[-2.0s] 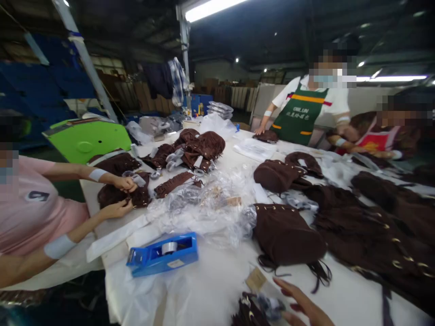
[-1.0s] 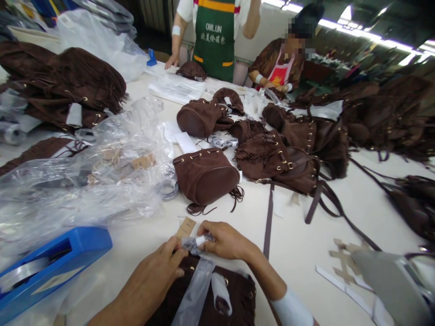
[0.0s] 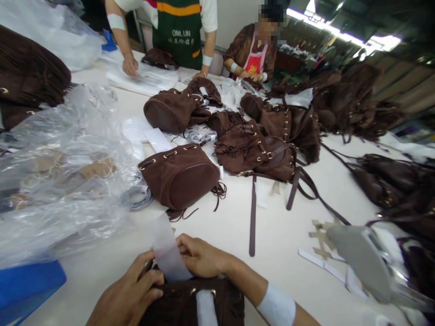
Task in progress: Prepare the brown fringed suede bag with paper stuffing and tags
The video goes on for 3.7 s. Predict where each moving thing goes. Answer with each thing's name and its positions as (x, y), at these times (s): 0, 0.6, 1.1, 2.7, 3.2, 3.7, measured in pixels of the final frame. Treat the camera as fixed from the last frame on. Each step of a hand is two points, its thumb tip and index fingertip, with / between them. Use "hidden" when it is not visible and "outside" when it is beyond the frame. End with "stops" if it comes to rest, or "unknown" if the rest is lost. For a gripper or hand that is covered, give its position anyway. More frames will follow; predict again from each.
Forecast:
brown fringed suede bag: (196, 306) (194, 309) (192, 311) hidden hidden (202, 293)
tissue-wrapped strap bundle: (171, 256) (173, 266) (174, 259) hidden hidden hidden
right hand: (178, 266)/(173, 255) (187, 279)/(178, 283) (183, 268)/(189, 263) unknown

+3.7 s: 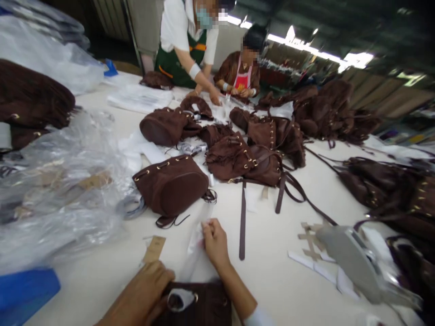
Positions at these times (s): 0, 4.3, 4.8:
brown fringed suede bag: (194, 306) (187, 324) (165, 313)
clear plastic sleeve: (197, 243) (180, 254) hidden
brown cardboard hang tag: (154, 249) (154, 249) (135, 284)
left hand: (164, 297)/(174, 282) (175, 316)/(171, 316) (179, 313)/(167, 298)
right hand: (204, 226)/(205, 232) (215, 214)/(221, 194) unknown

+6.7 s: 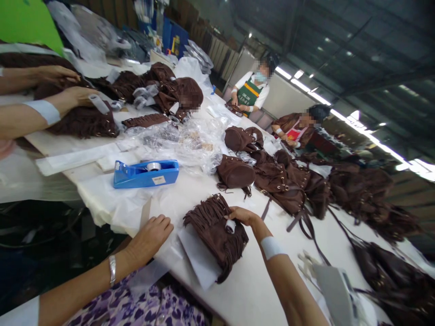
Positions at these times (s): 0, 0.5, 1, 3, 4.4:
brown fringed suede bag: (217, 234) (220, 232) (218, 232) (215, 218) (219, 220)
left hand: (166, 232)/(169, 234) (172, 251)/(174, 250) (172, 263)/(179, 257) (197, 243)/(199, 236) (200, 213)/(198, 219)
right hand: (227, 221)/(223, 218) (229, 220)/(225, 216) (226, 218)/(224, 215) (228, 215)/(227, 214) (203, 222)/(204, 221)

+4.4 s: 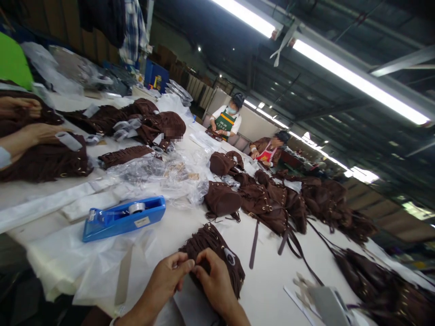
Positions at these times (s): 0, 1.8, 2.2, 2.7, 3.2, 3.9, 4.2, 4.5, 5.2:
right hand: (198, 269)/(198, 267) (201, 248)/(198, 259) (204, 243)/(200, 248) (188, 259)/(191, 256) (193, 258)/(193, 262) (203, 247)/(199, 253) (191, 252)/(190, 253) (199, 244)/(201, 253) (199, 248)/(198, 244)

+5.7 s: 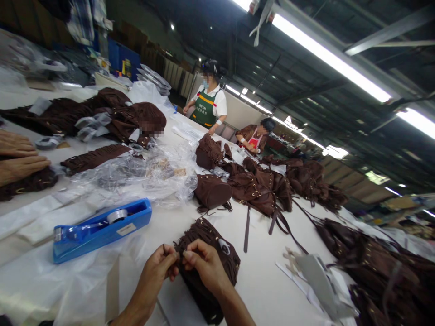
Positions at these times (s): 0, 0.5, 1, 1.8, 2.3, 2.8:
left hand: (180, 253)/(175, 256) (170, 237)/(168, 233) (193, 235)/(192, 240) (180, 233)/(180, 235) (181, 244)/(183, 242) (183, 247)/(181, 243)
right hand: (190, 249)/(188, 252) (195, 246)/(193, 243) (196, 244)/(192, 247) (201, 241)/(201, 231) (205, 242)/(199, 232) (200, 243)/(197, 238)

